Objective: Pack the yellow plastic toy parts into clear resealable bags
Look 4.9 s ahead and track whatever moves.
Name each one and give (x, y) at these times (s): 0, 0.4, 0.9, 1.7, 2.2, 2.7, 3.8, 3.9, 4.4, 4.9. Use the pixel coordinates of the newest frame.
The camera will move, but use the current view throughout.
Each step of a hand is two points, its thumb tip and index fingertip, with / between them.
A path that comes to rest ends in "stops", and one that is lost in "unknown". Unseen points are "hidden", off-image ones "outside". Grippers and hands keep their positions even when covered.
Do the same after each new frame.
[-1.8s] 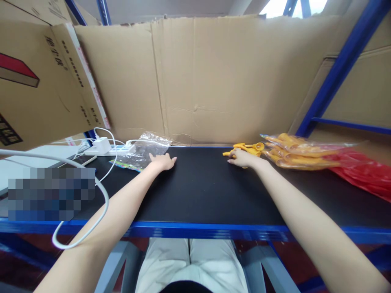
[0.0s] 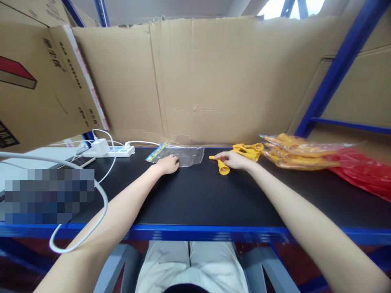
clear plastic bag with colorful header: (177, 155) (172, 154) (170, 154) (170, 157) (166, 156) (177, 156) (186, 160) (189, 160) (201, 159) (208, 161)
yellow plastic toy leg: (220, 164) (215, 161) (216, 160) (207, 159) (201, 162) (200, 160) (196, 162) stops
left hand: (179, 163)/(179, 160) (177, 162)/(175, 159) (177, 161)/(174, 159) (180, 158)/(175, 161) (186, 162)/(181, 165) (192, 163)/(189, 165) (162, 159)/(162, 154) (163, 160)/(167, 156) (174, 162)/(176, 156) (180, 160)/(184, 155)
right hand: (224, 163)/(214, 160) (217, 156)/(215, 158) (221, 166)/(227, 166) (214, 156)/(213, 155) (211, 164)/(208, 160) (209, 162)/(207, 159) (205, 165)/(202, 161) (205, 166)/(203, 162) (210, 167)/(205, 161) (206, 169)/(203, 162)

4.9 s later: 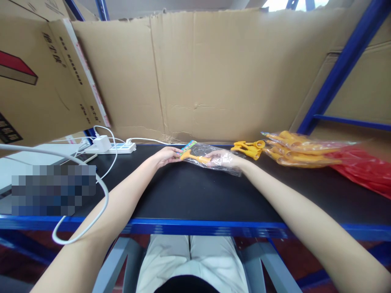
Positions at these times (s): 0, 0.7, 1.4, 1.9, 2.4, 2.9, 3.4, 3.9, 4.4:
clear plastic bag with colorful header: (209, 158) (202, 159) (196, 158) (191, 156) (193, 156) (190, 155) (190, 156) (200, 161) (206, 162)
yellow plastic toy leg: (195, 158) (190, 163) (186, 164) (180, 160) (182, 161) (180, 160) (179, 160) (187, 164) (190, 166)
yellow plastic toy leg: hidden hidden (246, 152) (246, 151) (245, 150) (243, 151) (222, 150) (209, 155) (198, 157)
left hand: (181, 157)/(185, 152) (182, 153)/(183, 150) (177, 154)/(178, 149) (168, 152)/(170, 149) (179, 146)/(173, 135) (180, 149)/(176, 145) (179, 149)/(176, 145) (188, 153)/(186, 147) (184, 146)/(188, 146)
right hand: (207, 166)/(204, 159) (207, 169)/(201, 165) (209, 165)/(205, 161) (239, 145)/(237, 145) (248, 154)/(248, 152) (246, 157)/(246, 156) (230, 153)/(228, 150) (216, 159)/(215, 156) (206, 161)/(206, 158)

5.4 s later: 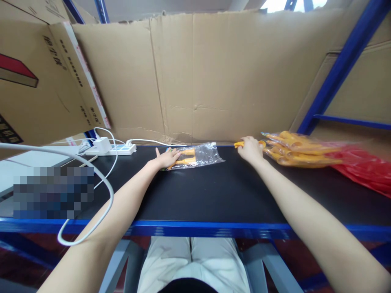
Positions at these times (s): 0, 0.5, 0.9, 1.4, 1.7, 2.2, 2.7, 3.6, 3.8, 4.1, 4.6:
yellow plastic toy leg: (247, 146) (251, 145) (253, 141) (251, 141) (252, 143) (236, 141) (216, 153) (216, 157) (217, 158) (219, 154) (212, 155)
yellow plastic toy leg: hidden (246, 147) (242, 148) (238, 147) (237, 148) (240, 150) stops
right hand: (241, 146)/(241, 140) (251, 149)/(257, 141) (248, 148)/(253, 144) (246, 148)/(251, 144) (246, 146)/(251, 142) (233, 143)/(229, 138) (218, 154)/(210, 146) (223, 156)/(219, 153) (224, 158)/(222, 157) (225, 155)/(224, 155) (219, 159)/(220, 159)

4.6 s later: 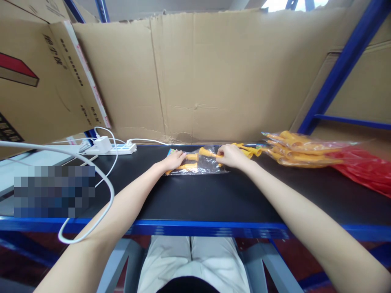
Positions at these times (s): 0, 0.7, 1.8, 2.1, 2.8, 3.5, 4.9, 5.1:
clear plastic bag with colorful header: (196, 160) (198, 161) (199, 163) (198, 164) (198, 164) (195, 161) (184, 156) (186, 158)
yellow plastic toy leg: (184, 167) (185, 167) (185, 168) (185, 168) (186, 170) (185, 168) (177, 163) (179, 164)
yellow plastic toy leg: (212, 155) (202, 155) (197, 156) (198, 157) (199, 157) (195, 155) (184, 152) (186, 153)
yellow plastic toy leg: (244, 151) (244, 151) (244, 151) (244, 151) (244, 151) (244, 151) (225, 151) (214, 154)
left hand: (186, 153)/(185, 159) (187, 152)/(184, 146) (184, 153)/(187, 153) (185, 153)/(188, 152) (187, 155)/(189, 151) (188, 154)/(185, 149) (177, 151)/(173, 146) (180, 152)/(176, 147)
right hand: (219, 158)/(220, 159) (211, 157)/(210, 153) (205, 159)/(205, 163) (204, 165)/(202, 168) unknown

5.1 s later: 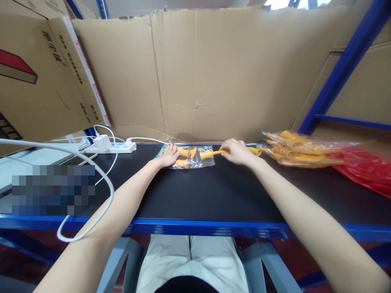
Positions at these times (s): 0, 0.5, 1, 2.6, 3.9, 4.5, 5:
clear plastic bag with colorful header: (186, 157) (194, 159) hidden (188, 156) (198, 159) stops
yellow plastic toy leg: (214, 153) (201, 160) hidden hidden hidden hidden hidden
yellow plastic toy leg: (252, 150) (252, 150) (252, 150) (238, 156) (216, 158) (208, 162) (204, 164)
right hand: (223, 152)/(220, 153) (210, 162)/(207, 161) (209, 162)/(207, 161) (242, 155)/(236, 153) (212, 161)/(209, 160) (208, 162)/(205, 159) (210, 155)/(207, 159)

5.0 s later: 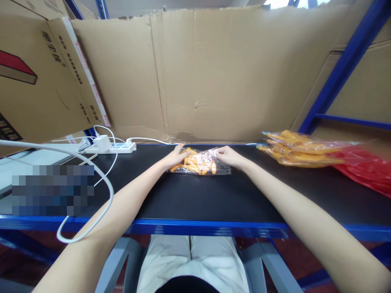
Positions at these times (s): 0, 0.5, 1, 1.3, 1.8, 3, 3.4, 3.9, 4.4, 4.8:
clear plastic bag with colorful header: (199, 161) (198, 162) (197, 164) (198, 164) (195, 162) (199, 172) (199, 172) (199, 175) (199, 176) (197, 173)
left hand: (190, 152)/(186, 144) (195, 157)/(195, 154) (196, 155)/(196, 156) (191, 151)/(194, 150) (182, 151)/(184, 143) (184, 150)/(183, 150) (183, 154)/(178, 155) (182, 157)/(183, 153) (178, 157)/(181, 157) (174, 156)/(181, 161)
right hand: (210, 155)/(207, 159) (208, 161)/(218, 168) (206, 160)/(207, 162) (210, 165)/(210, 170) (209, 159)/(208, 164) (213, 156)/(215, 155) (213, 158)/(215, 156) (213, 158)/(210, 155) (215, 159)/(215, 158) (221, 161)/(216, 163)

